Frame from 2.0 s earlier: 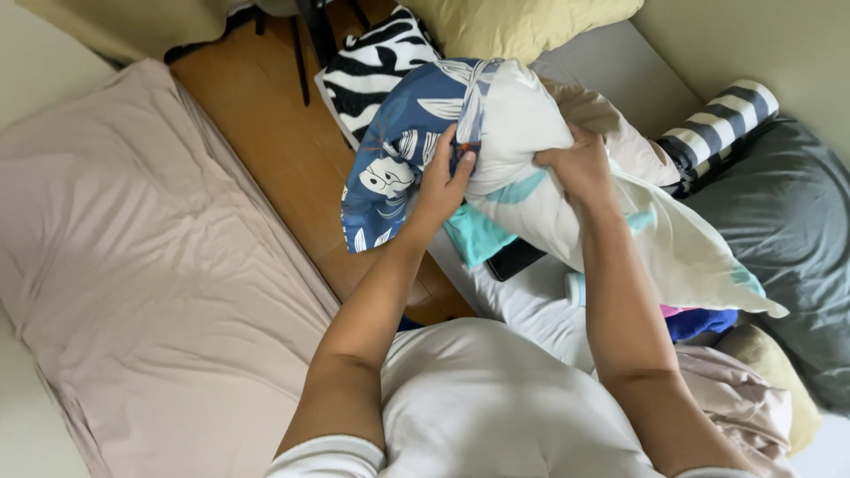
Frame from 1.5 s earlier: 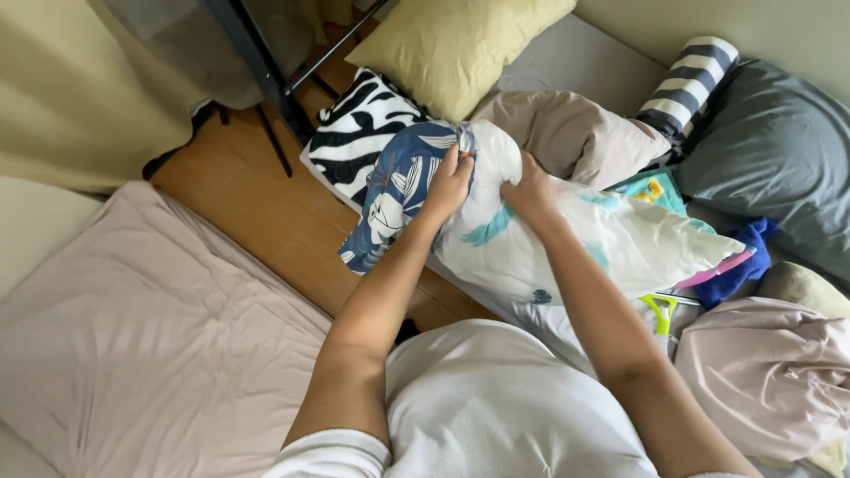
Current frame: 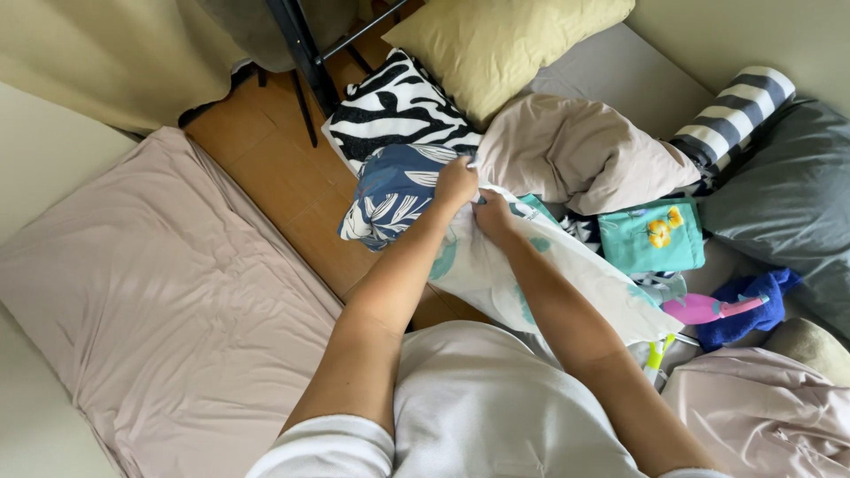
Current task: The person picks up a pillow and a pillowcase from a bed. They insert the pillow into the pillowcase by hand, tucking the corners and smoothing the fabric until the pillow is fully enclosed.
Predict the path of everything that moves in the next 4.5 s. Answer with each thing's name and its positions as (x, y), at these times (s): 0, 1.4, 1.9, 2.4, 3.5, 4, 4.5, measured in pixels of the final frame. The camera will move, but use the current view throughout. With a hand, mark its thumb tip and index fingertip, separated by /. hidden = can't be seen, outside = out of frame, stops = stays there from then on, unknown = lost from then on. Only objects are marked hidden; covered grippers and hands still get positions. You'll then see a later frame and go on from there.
white pillow with teal feather print: (538, 259) (557, 222) (530, 206) (525, 219) (591, 222) (585, 245) (579, 240)
blue leaf-print pillowcase: (398, 190) (415, 182) (374, 236) (380, 219) (430, 146) (441, 165) (472, 145)
left hand: (476, 167)/(473, 162) (470, 214)/(469, 213) (450, 182)/(434, 183) (456, 193)/(459, 185) (516, 165)/(511, 157) (551, 173)/(549, 174) (565, 201)/(569, 189)
right hand: (474, 204)/(472, 189) (481, 195)/(484, 185) (454, 217)/(455, 204) (489, 206)/(493, 179) (511, 219)/(551, 169) (528, 227)/(538, 206) (543, 205)/(544, 190)

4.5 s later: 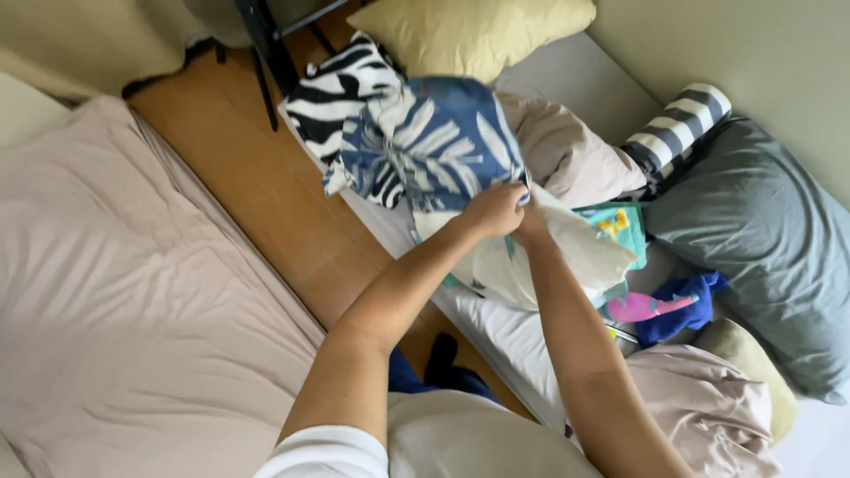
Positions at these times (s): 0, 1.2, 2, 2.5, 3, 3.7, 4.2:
white pillow with teal feather print: (531, 246) (527, 283) (488, 344) (437, 336) (441, 291) (414, 179) (383, 133)
blue leaf-print pillowcase: (432, 143) (380, 200) (349, 296) (294, 274) (297, 241) (305, 115) (278, 84)
left hand: (518, 206)/(523, 195) (511, 246)/(493, 214) (464, 315)/(467, 297) (356, 364)/(333, 350) (363, 320)/(342, 302) (319, 187)/(306, 179) (335, 138)/(325, 127)
right hand: (499, 209)/(502, 194) (536, 221)/(533, 199) (466, 277)/(445, 277) (428, 233)/(405, 233) (420, 184)/(400, 167) (445, 68)/(430, 57) (433, 84)/(430, 77)

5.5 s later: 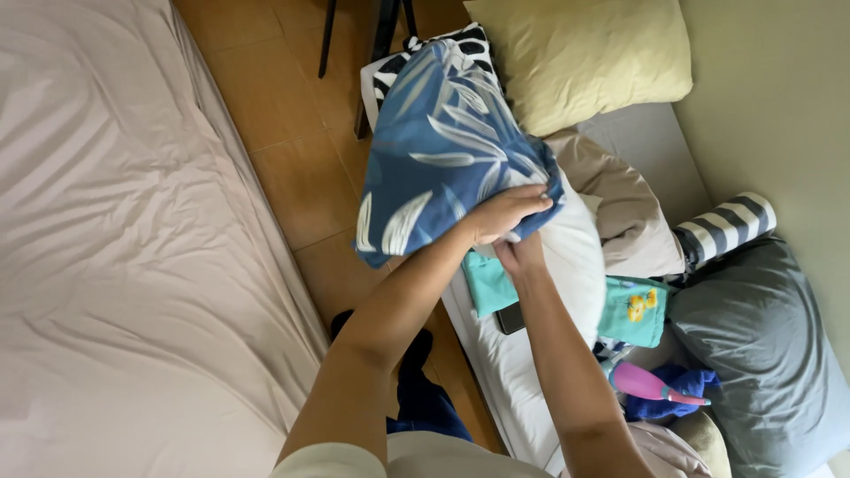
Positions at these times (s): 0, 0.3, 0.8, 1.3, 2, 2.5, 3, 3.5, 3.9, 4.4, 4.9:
white pillow with teal feather print: (564, 246) (565, 215) (547, 206) (519, 212) (506, 225) (505, 211) (512, 226) (490, 280) (484, 278) (469, 280) (460, 261)
blue leaf-print pillowcase: (445, 153) (421, 138) (405, 134) (400, 131) (370, 149) (371, 152) (383, 150) (424, 142) (418, 143) (413, 158) (374, 137)
left hand: (538, 200)/(546, 193) (503, 178)/(513, 151) (490, 194)/(501, 171) (438, 187)/(436, 178) (448, 160)/(445, 155) (439, 218)/(433, 203) (428, 230)/(424, 222) (491, 225)/(506, 215) (470, 230)/(479, 220) (424, 262)/(434, 260) (472, 174)/(462, 152)
right hand: (517, 207)/(509, 200) (523, 201)/(511, 188) (486, 195)/(511, 160) (539, 173)/(545, 168) (528, 173)/(548, 156) (437, 251)/(474, 222) (482, 238)/(487, 231) (483, 213)/(473, 204) (479, 226)/(469, 211) (503, 179)/(515, 164) (492, 175)/(490, 172)

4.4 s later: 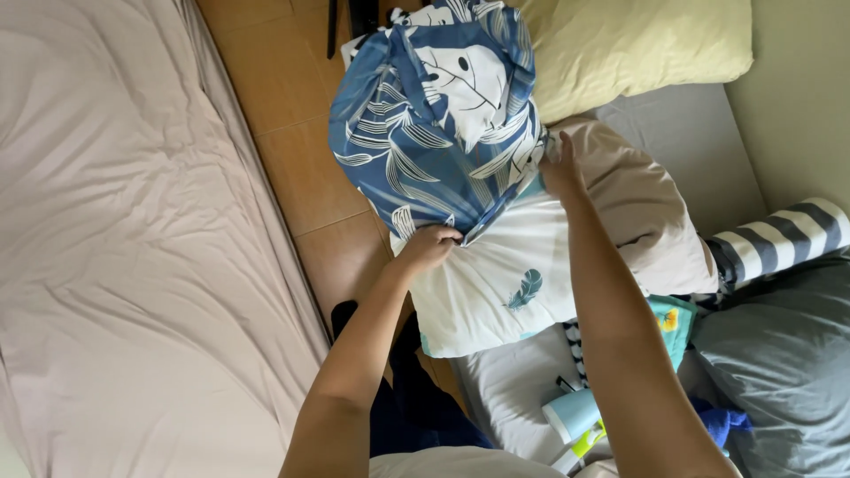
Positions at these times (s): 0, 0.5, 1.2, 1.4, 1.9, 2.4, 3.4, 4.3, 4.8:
white pillow with teal feather print: (498, 259) (483, 243) (458, 257) (453, 248) (465, 263) (457, 244) (466, 255) (535, 250) (528, 252)
blue leaf-print pillowcase: (445, 126) (392, 107) (386, 80) (391, 83) (398, 122) (396, 115) (451, 123) (503, 113) (464, 114)
left hand: (450, 239)/(461, 236) (499, 151)/(489, 125) (439, 137)/(438, 133) (444, 143)/(447, 135) (489, 224)/(497, 219) (458, 176)/(468, 165) (414, 208)/(419, 194) (514, 213)/(508, 210) (528, 221)/(525, 219)
right hand: (545, 150)/(560, 134) (527, 149)/(525, 145) (480, 224)/(505, 199) (469, 207)/(519, 182) (476, 172)/(473, 160) (473, 247)/(499, 214) (555, 199)/(534, 199) (493, 240)/(509, 229) (533, 215)/(520, 207)

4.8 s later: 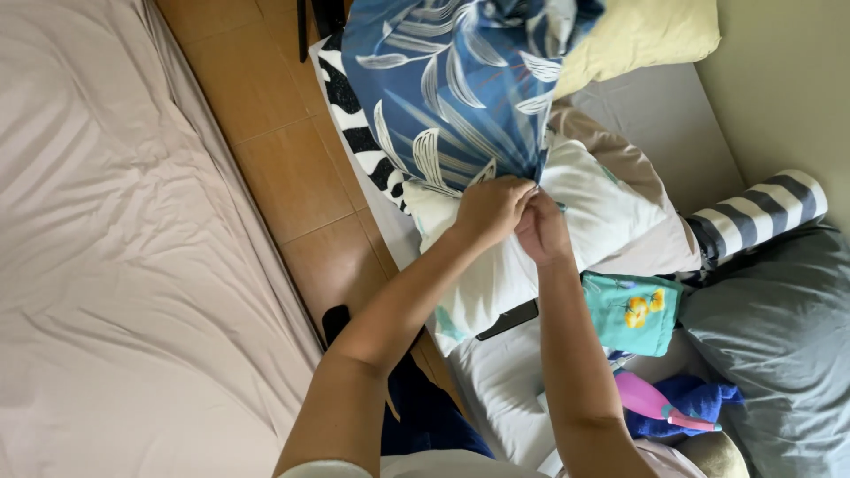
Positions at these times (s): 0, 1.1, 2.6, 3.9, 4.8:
white pillow with teal feather print: (531, 232) (518, 215) (519, 309) (542, 297) (498, 284)
blue leaf-print pillowcase: (458, 86) (468, 86) (396, 173) (367, 207) (367, 187)
left hand: (531, 198)/(528, 196) (433, 190)/(444, 176) (500, 246)/(502, 234) (497, 270)/(497, 266) (288, 93)/(290, 81)
right hand: (535, 193)/(522, 186) (435, 238)/(478, 213) (507, 256)/(506, 242) (509, 197)/(497, 217) (474, 204)/(459, 204)

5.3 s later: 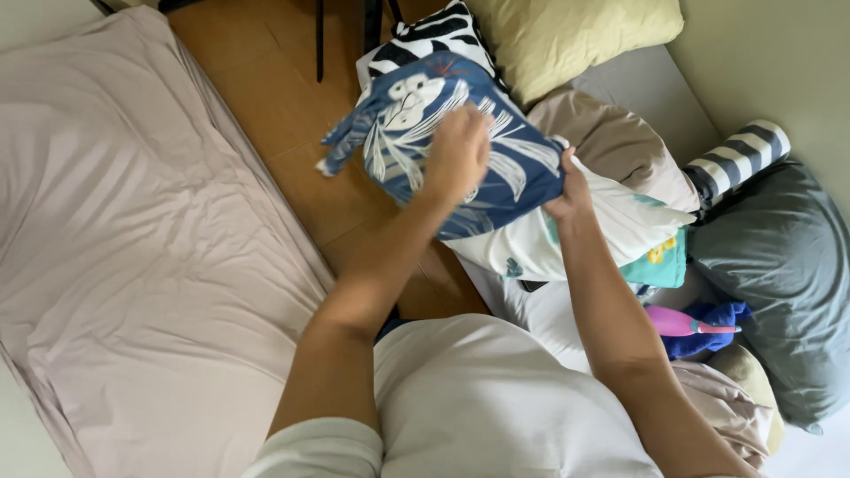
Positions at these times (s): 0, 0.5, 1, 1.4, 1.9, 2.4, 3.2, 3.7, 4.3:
white pillow with teal feather print: (551, 232) (586, 241) (609, 226) (623, 191) (617, 199) (616, 215) (572, 241) (584, 232) (595, 241)
blue leaf-print pillowcase: (452, 149) (524, 110) (537, 124) (549, 102) (533, 108) (530, 117) (502, 102) (487, 130) (520, 157)
left hand: (482, 138)/(486, 121) (551, 196)/(548, 172) (593, 180)/(591, 173) (575, 181)/(574, 178) (550, 176)/(545, 170) (561, 219)/(564, 206) (596, 175)/(598, 162) (593, 175)/(597, 165) (587, 196)/(583, 181)
right hand: (568, 145)/(536, 145) (656, 147)/(633, 133) (650, 160)/(639, 152) (586, 211)/(592, 201) (534, 220)/(579, 194) (575, 203)/(574, 194) (598, 175)/(582, 176) (564, 243)/(613, 217) (624, 225)/(632, 213)

